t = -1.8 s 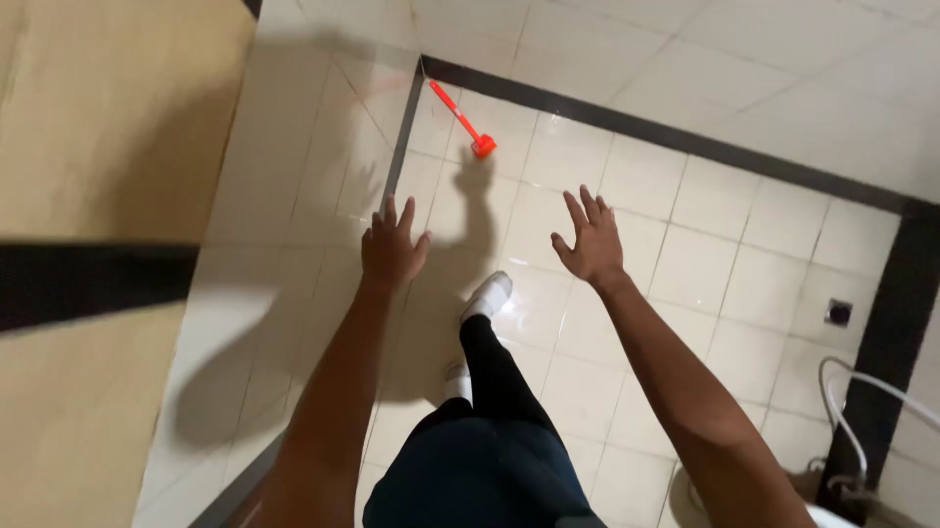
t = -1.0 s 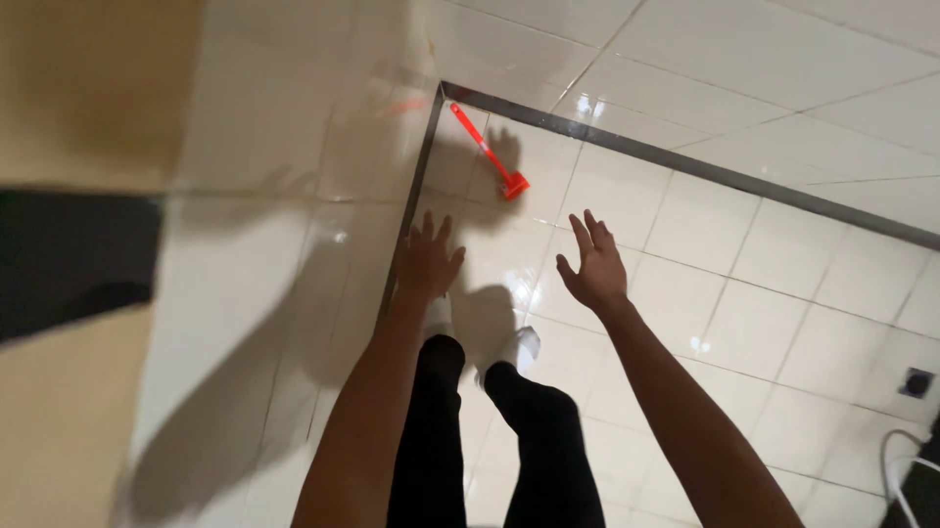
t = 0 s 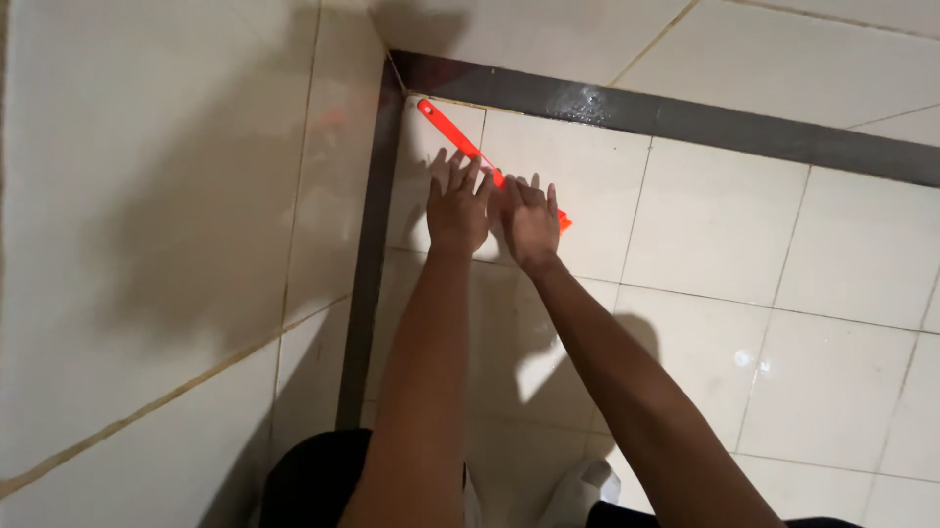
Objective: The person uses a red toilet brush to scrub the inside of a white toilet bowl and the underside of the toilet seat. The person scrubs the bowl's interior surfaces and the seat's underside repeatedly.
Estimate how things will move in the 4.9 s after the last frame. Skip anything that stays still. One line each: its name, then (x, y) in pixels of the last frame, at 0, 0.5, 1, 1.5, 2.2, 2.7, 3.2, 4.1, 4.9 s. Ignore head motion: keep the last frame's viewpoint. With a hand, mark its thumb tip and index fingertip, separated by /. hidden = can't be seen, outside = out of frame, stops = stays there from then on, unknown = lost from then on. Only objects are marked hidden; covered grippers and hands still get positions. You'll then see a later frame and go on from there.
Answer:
red toilet brush: (495, 173) (512, 218) (579, 246) (634, 329) (758, 526) outside outside outside outside
left hand: (482, 207)/(487, 172) (491, 212)/(498, 189) (562, 242)/(565, 219) (641, 341)/(637, 322) outside outside outside outside outside
right hand: (505, 215)/(510, 174) (536, 231)/(532, 217) (631, 269)/(627, 248) (706, 384)/(728, 348) outside outside outside outside outside

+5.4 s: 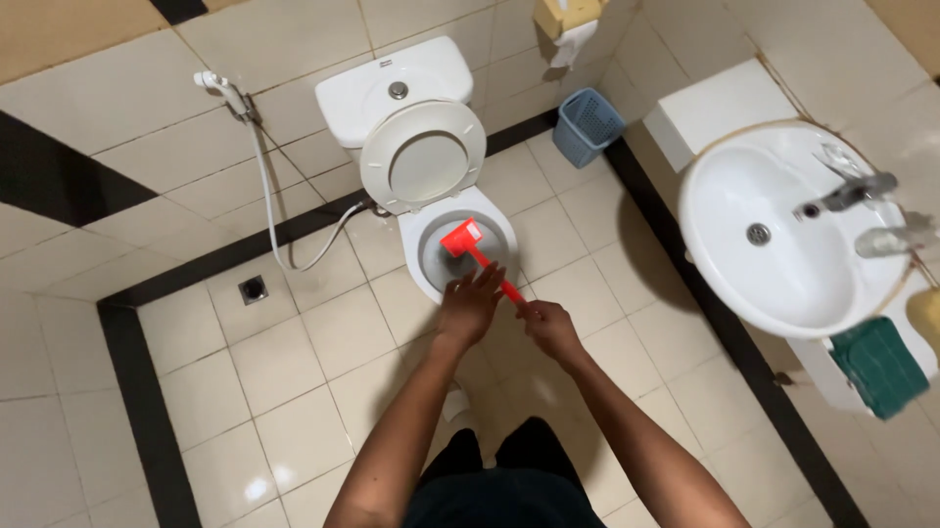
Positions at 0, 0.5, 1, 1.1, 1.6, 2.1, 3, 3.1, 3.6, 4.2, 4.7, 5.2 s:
red toilet brush: (495, 274) (501, 253) (489, 243) (485, 245) (459, 211) (445, 197) (451, 209) (452, 211) (452, 218) (457, 218) (477, 212) (477, 211)
left hand: (500, 295)/(501, 269) (509, 269)/(507, 246) (495, 257)/(492, 237) (491, 260)/(486, 240) (470, 224)/(463, 207) (459, 212)/(449, 194) (463, 221)/(453, 204) (462, 223)/(454, 207) (461, 231)/(453, 214) (467, 232)/(460, 215) (484, 230)/(482, 209) (479, 229)/(484, 209)
right hand: (525, 311)/(520, 319) (527, 277)/(528, 291) (515, 260)/(517, 274) (509, 260)/(511, 274) (480, 225)/(485, 236) (471, 211)/(473, 216) (470, 218)/(474, 232) (469, 220)/(473, 234) (469, 227)/(472, 240) (474, 228)/(477, 242) (491, 228)/(490, 244) (488, 232)/(482, 240)

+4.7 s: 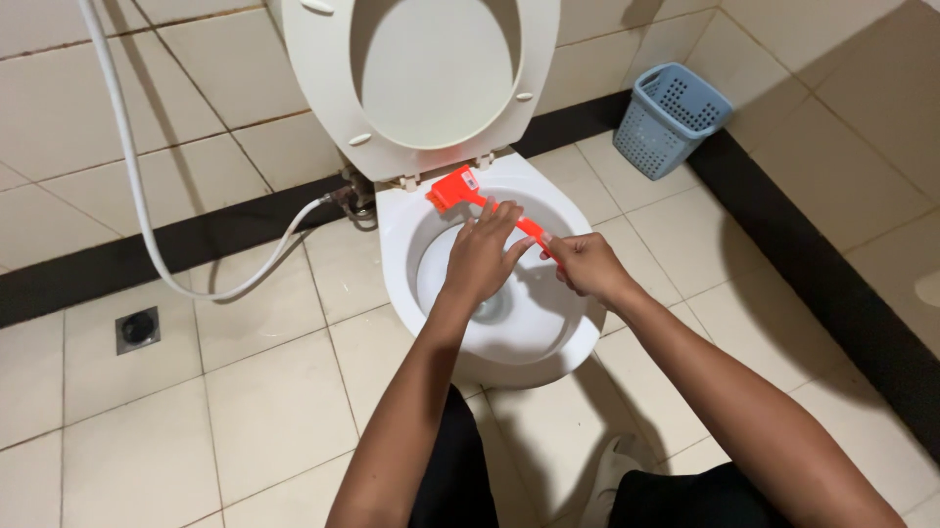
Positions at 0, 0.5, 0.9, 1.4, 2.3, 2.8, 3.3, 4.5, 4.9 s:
red toilet brush: (511, 216) (511, 213) (490, 222) (533, 207) (516, 215) (543, 205) (491, 229) (512, 217) (524, 214)
left hand: (532, 242)/(518, 209) (523, 244)/(521, 209) (501, 253)/(499, 212) (541, 239)/(542, 202) (526, 244)/(522, 207) (552, 234)/(548, 199) (504, 257)/(495, 221) (529, 244)/(515, 209) (541, 240)/(529, 206)
right hand: (544, 236)/(546, 266) (540, 244)/(530, 264) (515, 253)/(505, 270) (557, 237)/(551, 264) (540, 241)/(540, 270) (565, 231)/(562, 261) (519, 255)/(524, 284) (539, 238)/(549, 269) (553, 234)/(557, 267)

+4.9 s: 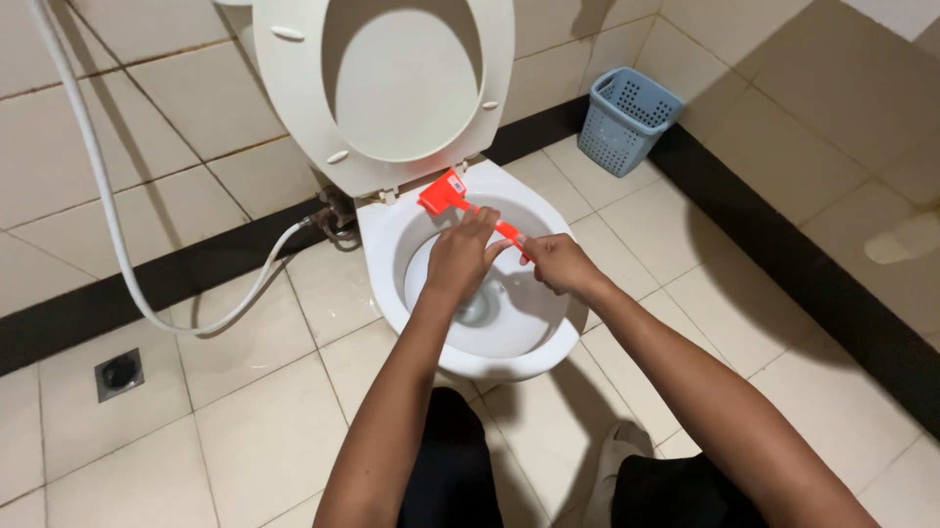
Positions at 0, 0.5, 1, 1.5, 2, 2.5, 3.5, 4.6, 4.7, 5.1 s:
red toilet brush: (491, 220) (466, 242) (481, 225) (518, 219) (466, 254) (461, 262) (460, 218) (449, 264) (447, 262) (424, 236)
left hand: (509, 243)/(494, 212) (486, 264)/(467, 234) (499, 245)/(484, 215) (530, 242)/(521, 213) (485, 279)/(468, 248) (482, 286)/(463, 254) (468, 249)/(465, 213) (481, 268)/(441, 257) (481, 265)/(440, 253) (454, 238)/(419, 229)
right hand: (520, 236)/(528, 268) (496, 255)/(506, 289) (513, 246)/(513, 268) (547, 241)/(542, 266) (499, 273)/(499, 302) (497, 278)/(504, 305) (487, 245)/(486, 271) (487, 252)/(511, 274) (487, 247)/(509, 271) (458, 221)/(482, 244)

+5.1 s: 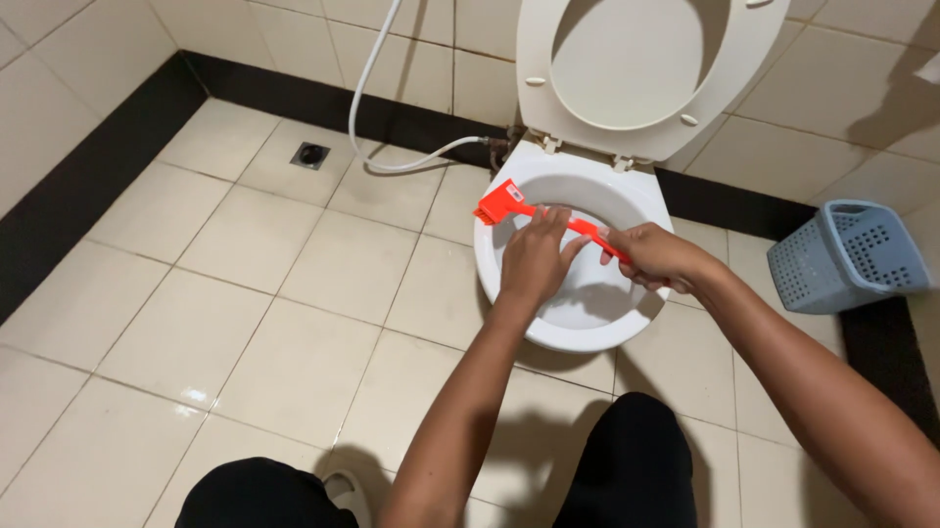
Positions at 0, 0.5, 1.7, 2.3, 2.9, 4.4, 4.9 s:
red toilet brush: (564, 221) (553, 230) (562, 234) (565, 245) (554, 249) (554, 242) (547, 269)
left hand: (587, 239)/(565, 213) (576, 250)/(554, 223) (578, 260)/(564, 227) (585, 270)/(569, 237) (575, 276)/(558, 244) (580, 262)/(558, 237) (570, 293)/(548, 260)
right hand: (601, 230)/(606, 265) (589, 238)/(597, 273) (591, 254)/(596, 288) (599, 265)/(607, 300) (588, 269)/(601, 307) (593, 251)/(611, 288) (585, 282)/(611, 323)

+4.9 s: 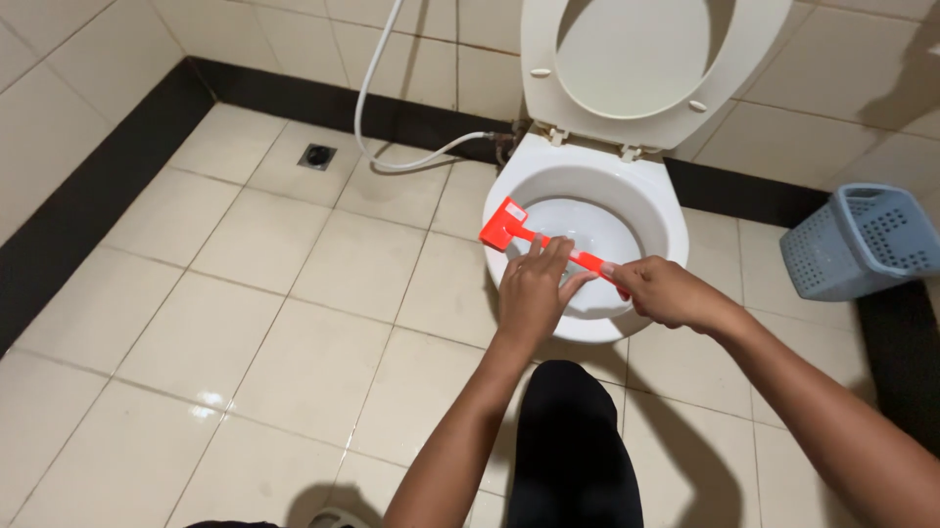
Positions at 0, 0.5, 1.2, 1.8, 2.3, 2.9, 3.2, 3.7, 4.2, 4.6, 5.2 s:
red toilet brush: (567, 252) (553, 232) (540, 277) (539, 291) (598, 371) (687, 417) (669, 418) (689, 388) (688, 377) (692, 353) (688, 355)
left hand: (591, 276)/(568, 244) (572, 258)/(556, 227) (557, 310)/(548, 273) (548, 320)/(546, 284) (602, 408)/(606, 361) (691, 453)/(696, 412) (673, 456)/(678, 414) (686, 419)/(702, 385) (684, 404)/(700, 378) (697, 365)/(704, 345) (693, 370)/(698, 350)
right hand: (606, 265)/(633, 306) (586, 249)/(605, 290) (575, 303)/(581, 354) (568, 318)/(575, 366) (629, 414)/(632, 473) (725, 468)/(711, 524) (700, 468)/outside (710, 429)/(685, 475) (699, 437)/(674, 456) (701, 397)/(676, 419) (700, 400)/(680, 434)

